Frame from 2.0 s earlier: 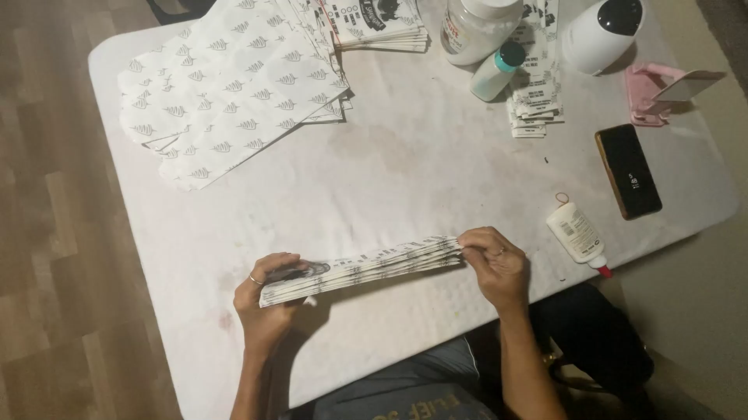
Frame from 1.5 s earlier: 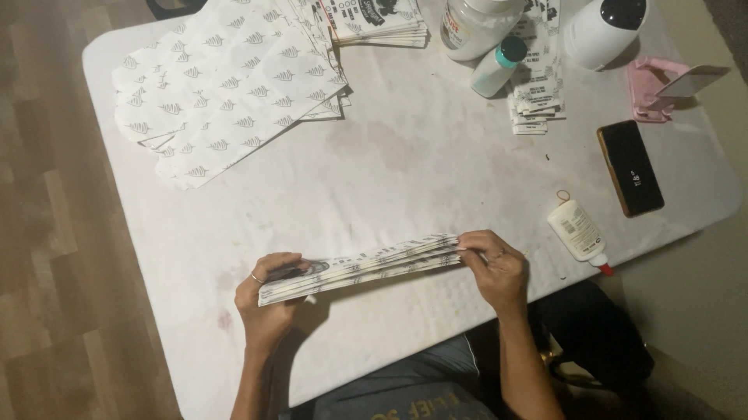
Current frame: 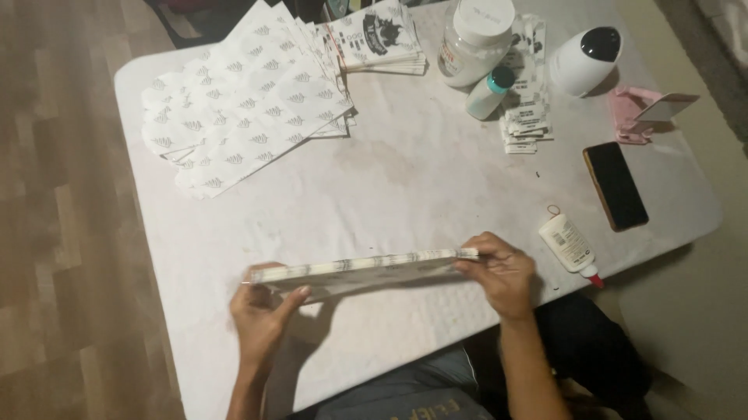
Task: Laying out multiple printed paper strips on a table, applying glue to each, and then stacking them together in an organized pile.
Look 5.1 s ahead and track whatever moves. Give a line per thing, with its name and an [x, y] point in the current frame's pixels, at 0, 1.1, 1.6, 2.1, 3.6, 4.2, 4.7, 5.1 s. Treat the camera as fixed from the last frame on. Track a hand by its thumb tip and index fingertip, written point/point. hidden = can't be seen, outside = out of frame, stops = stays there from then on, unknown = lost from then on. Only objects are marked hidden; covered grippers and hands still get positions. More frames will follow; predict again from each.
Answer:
bundle of printed paper sleeves: [365, 270] [463, 340] [493, 289] hidden hidden hidden hidden hidden
tapered leaf-print paper strip: hidden hidden hidden [272, 125] [411, 225] [417, 225] [416, 222] [416, 218]
left hand: [309, 289]/[284, 270] [462, 331]/[443, 339] [447, 259]/[443, 260] [235, 150]/[204, 124] [425, 314]/[422, 304] [439, 314]/[438, 311] [441, 308]/[439, 310] [434, 306]/[436, 300]
right hand: [455, 266]/[461, 254] [457, 340]/[458, 327] [548, 269]/[533, 260] unknown

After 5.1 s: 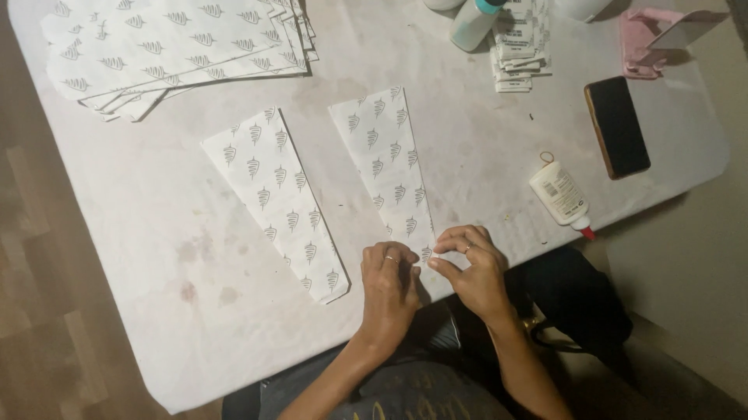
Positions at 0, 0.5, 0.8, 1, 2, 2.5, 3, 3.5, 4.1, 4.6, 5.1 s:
tapered leaf-print paper strip: [385, 170] [380, 177] [380, 174] [381, 176] [454, 153] stops
tapered leaf-print paper strip: [279, 201] [279, 201] [277, 202] [287, 197] [346, 181] [353, 179] [354, 177] [355, 178] [352, 179] [392, 167] [391, 164]
left hand: [410, 266]/[412, 261] [404, 281]/[400, 266] [336, 280]/[292, 258] [342, 279]/[308, 251] [389, 271]/[385, 275] [390, 274]/[387, 274] [388, 270]/[384, 272] [374, 270]/[379, 253] [388, 274]/[394, 247] [183, 96]/[174, 80] [189, 75]/[138, 39]
right hand: [427, 260]/[437, 255] [420, 254]/[436, 252] [406, 264]/[434, 233] [402, 259]/[430, 236] [444, 239]/[446, 236] [402, 277]/[403, 266] [399, 263]/[409, 267] [404, 255]/[411, 246] [410, 247]/[421, 239] [445, 238]/[458, 236] [418, 249]/[424, 223]

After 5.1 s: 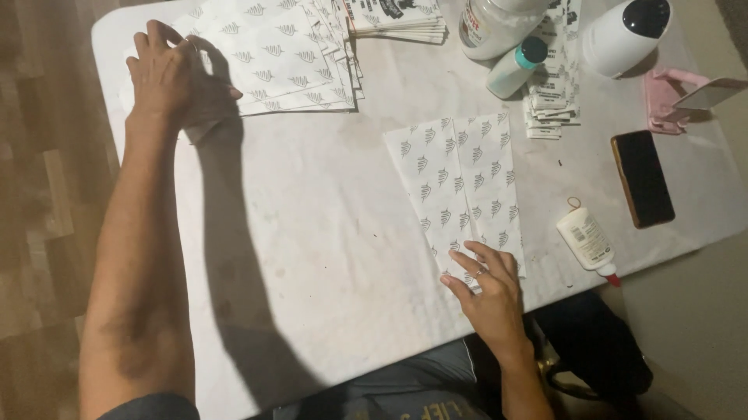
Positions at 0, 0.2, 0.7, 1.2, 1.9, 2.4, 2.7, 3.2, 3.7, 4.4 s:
tapered leaf-print paper strip: [435, 201] [435, 201] [435, 201] [435, 201] [435, 201] [435, 201] [435, 201] [457, 196] stops
tapered leaf-print paper strip: [240, 56] [209, 50] [373, 205] [403, 208] [396, 204] [394, 202] [393, 204] [395, 203] [398, 202] [404, 211]
left hand: [241, 96]/[199, 60] [198, 77]/[195, 77] [364, 216]/[325, 190] [433, 317]/[423, 294] [424, 301]/[423, 301] [418, 293]/[420, 294] [406, 298]/[418, 276] [411, 302]/[424, 275] [414, 294]/[419, 273] [218, 124]/[205, 118]
right hand: [445, 278]/[453, 253] [443, 276]/[452, 251] [424, 266]/[424, 251] [425, 270]/[439, 265] [434, 296]/[434, 292] [431, 291]/[435, 293] [452, 285]/[453, 281] [452, 280]/[476, 262] [432, 285]/[442, 265] [422, 289]/[424, 270]

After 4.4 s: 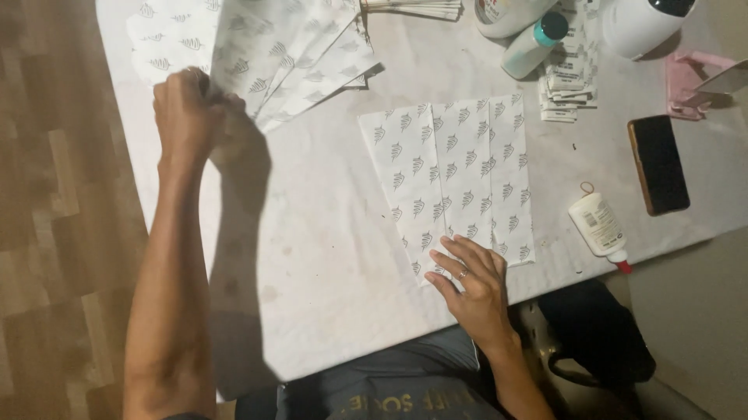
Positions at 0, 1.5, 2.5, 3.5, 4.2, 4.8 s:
tapered leaf-print paper strip: [248, 52] [376, 203] [380, 203] [374, 200] [364, 212] [364, 212]
tapered leaf-print paper strip: hidden [317, 156] [317, 156] [317, 156] [317, 156] [310, 175]
tapered leaf-print paper strip: hidden hidden hidden hidden [259, 148] [246, 175]
tapered leaf-print paper strip: hidden [266, 146] [266, 146] [266, 146] [228, 185] [215, 196]
tapered leaf-print paper strip: hidden [241, 220] [241, 220] [241, 220] [190, 212] [174, 232]
left hand: [225, 102]/[212, 96] [365, 296]/[382, 295] [392, 301]/[394, 291] [372, 290]/[373, 277] [308, 230]/[292, 199] [309, 260]/[287, 223]
right hand: [428, 274]/[431, 255] [401, 237]/[408, 229] [410, 299]/[409, 286] [409, 286]/[408, 287] [325, 247]/[352, 225] [332, 249]/[351, 205]

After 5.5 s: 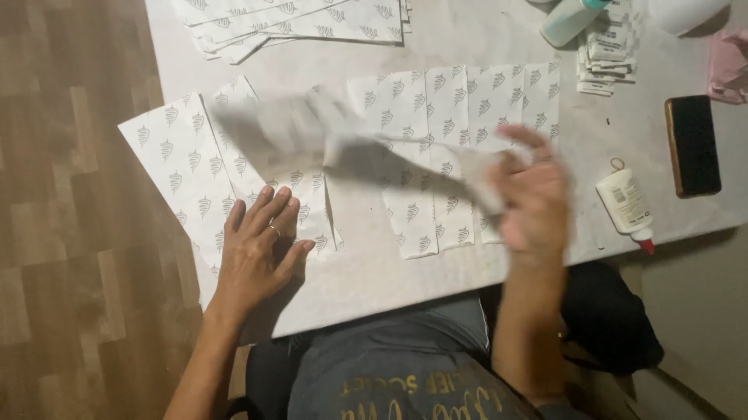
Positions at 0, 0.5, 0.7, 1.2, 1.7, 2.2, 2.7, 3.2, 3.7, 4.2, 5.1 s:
tapered leaf-print paper strip: [427, 152] [513, 114] [538, 88] [346, 174] [378, 166] [352, 167] stops
tapered leaf-print paper strip: [286, 128] [285, 196] [272, 126] [288, 160] [288, 160] [288, 160] [288, 160] [288, 160] [288, 160] [288, 160] [278, 162]
left hand: [312, 242]/[299, 207] [314, 230]/[297, 204] [322, 227]/[295, 169] [365, 258]/[365, 246] [373, 268]/[375, 262] [376, 267]/[374, 263] [378, 268]/[374, 261] [368, 259]/[369, 255] [274, 225]/[271, 203] [287, 226]/[275, 208] [272, 204]/[246, 193]
right hand: [482, 178]/[498, 135] [540, 141]/[562, 93] [540, 149]/[577, 124] [390, 235]/[391, 216] [415, 249]/[412, 243] [392, 261]/[392, 257] [389, 262]/[392, 257] [390, 254]/[394, 255] [367, 261]/[352, 249] [334, 269]/[331, 243] [317, 235]/[324, 194]

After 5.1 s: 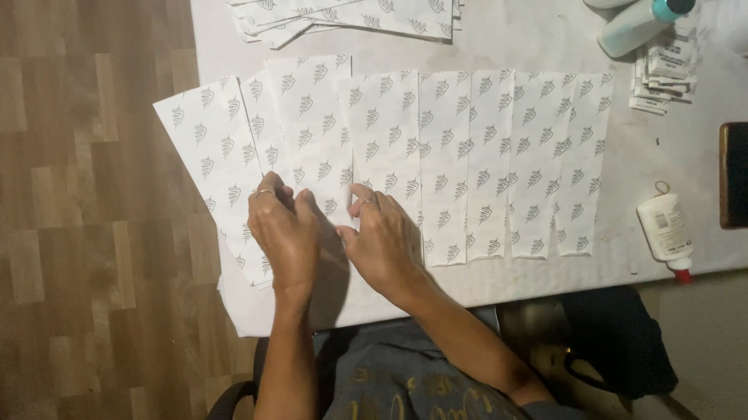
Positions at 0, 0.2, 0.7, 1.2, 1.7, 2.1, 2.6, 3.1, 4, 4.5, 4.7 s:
tapered leaf-print paper strip: [314, 154] [314, 154] [326, 152] [384, 155] [351, 171] stops
tapered leaf-print paper strip: [269, 149] [269, 149] [269, 149] [292, 148] [294, 168] [296, 174] stops
left hand: [302, 195]/[276, 181] [297, 196]/[287, 179] [341, 231]/[294, 177] [357, 220]/[308, 160] [343, 255]/[341, 223] [361, 283]/[362, 273] [364, 278]/[361, 271] [351, 269]/[359, 267] [334, 289]/[320, 259] [315, 287]/[315, 273] [315, 283]/[310, 275]
right hand: [344, 231]/[355, 190] [351, 221]/[354, 191] [376, 195]/[378, 164] [407, 222]/[402, 209] [378, 248]/[375, 224] [377, 244]/[378, 230] [378, 270]/[376, 271] [379, 264]/[379, 265] [362, 269]/[356, 256] [327, 276]/[333, 273] [327, 271]/[331, 265]

